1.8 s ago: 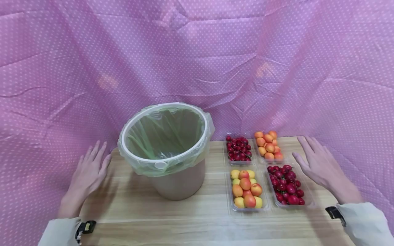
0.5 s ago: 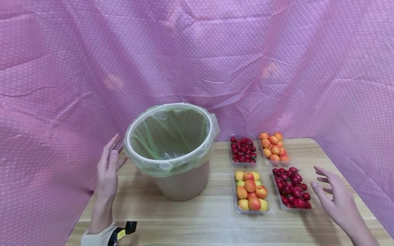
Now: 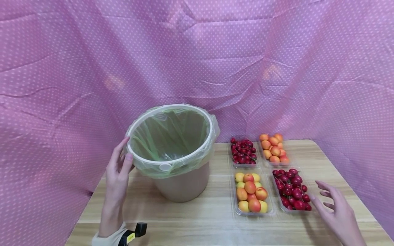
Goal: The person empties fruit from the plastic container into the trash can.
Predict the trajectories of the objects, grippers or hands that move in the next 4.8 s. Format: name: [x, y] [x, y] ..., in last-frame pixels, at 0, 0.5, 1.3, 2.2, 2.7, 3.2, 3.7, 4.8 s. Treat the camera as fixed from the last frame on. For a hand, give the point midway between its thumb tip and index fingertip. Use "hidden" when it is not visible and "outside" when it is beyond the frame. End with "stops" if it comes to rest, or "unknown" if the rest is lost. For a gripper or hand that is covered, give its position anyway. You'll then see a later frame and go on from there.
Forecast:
clear plastic cherry container: [294, 191] [294, 191] [293, 190] [295, 191] [294, 192] [296, 189] [298, 180] [282, 151]
pile of red cherries: [292, 189] [292, 189] [291, 189] [293, 190] [293, 190] [295, 188] [297, 180] [281, 151]
left hand: [126, 146] [131, 146] [132, 148] [132, 151] [131, 148] stops
right hand: [309, 188] [311, 197] [311, 200] [312, 201] [314, 200] [318, 198] [323, 188] [309, 155]

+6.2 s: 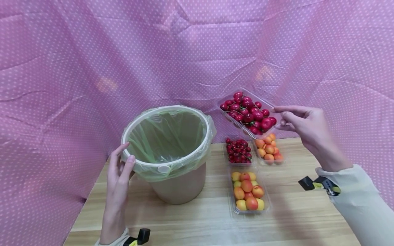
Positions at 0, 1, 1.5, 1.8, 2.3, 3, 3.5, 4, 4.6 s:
clear plastic cherry container: [249, 113] [221, 107] [204, 106] [198, 104] [189, 104] [182, 108] [182, 110] stops
pile of red cherries: [249, 114] [221, 107] [204, 106] [198, 105] [189, 106] [182, 108] [182, 109] stops
right hand: [273, 112] [245, 104] [230, 101] [224, 101] [216, 100] [208, 103] [205, 104] stops

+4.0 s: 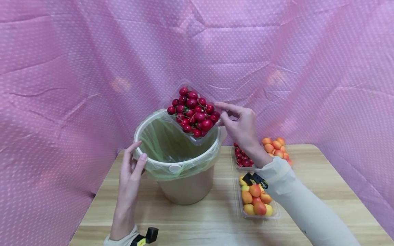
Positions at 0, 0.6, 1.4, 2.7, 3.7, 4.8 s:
pile of red cherries: [193, 113] [193, 115] [191, 114] [191, 117] [192, 128] [195, 141]
right hand: [216, 109] [216, 111] [212, 110] [210, 112] [209, 113] [205, 115]

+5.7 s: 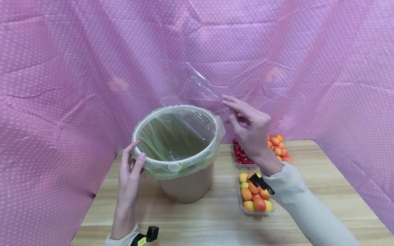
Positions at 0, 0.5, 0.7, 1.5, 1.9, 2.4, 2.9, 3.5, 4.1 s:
clear plastic cherry container: [195, 101] [226, 108] [239, 115] [273, 134] [287, 148] [299, 163] [308, 182] [301, 194] [299, 194]
right hand: [225, 106] [263, 113] [274, 120] [312, 148] [322, 163] [331, 180] [335, 195] [327, 200] [320, 201]

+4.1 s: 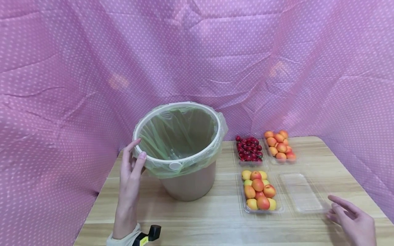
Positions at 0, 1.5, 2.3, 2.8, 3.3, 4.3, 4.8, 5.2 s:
clear plastic apricot container: [260, 191] [260, 191] [260, 191] [260, 191] [259, 192] [259, 188] [262, 181] [262, 169]
pile of yellow and red apricots: [259, 191] [259, 191] [259, 191] [259, 191] [258, 191] [259, 189] [262, 184] [262, 171]
right hand: [325, 200] [321, 201] [283, 206] [272, 201] [272, 200] [273, 199] [278, 194] [281, 183]

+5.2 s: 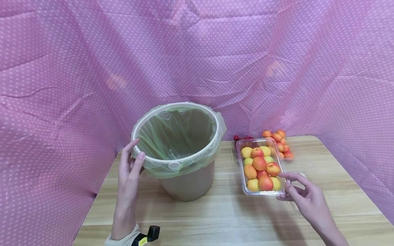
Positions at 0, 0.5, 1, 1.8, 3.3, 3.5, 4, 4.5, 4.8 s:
clear plastic apricot container: [260, 167] [260, 147] [258, 128] [230, 104] [194, 103] [193, 104] [192, 105] stops
pile of yellow and red apricots: [260, 169] [260, 150] [258, 130] [230, 107] [197, 106] [196, 107] [194, 109] [191, 110] [191, 114]
right hand: [279, 180] [279, 160] [280, 140] [251, 113] [213, 113] [212, 114] [209, 116] stops

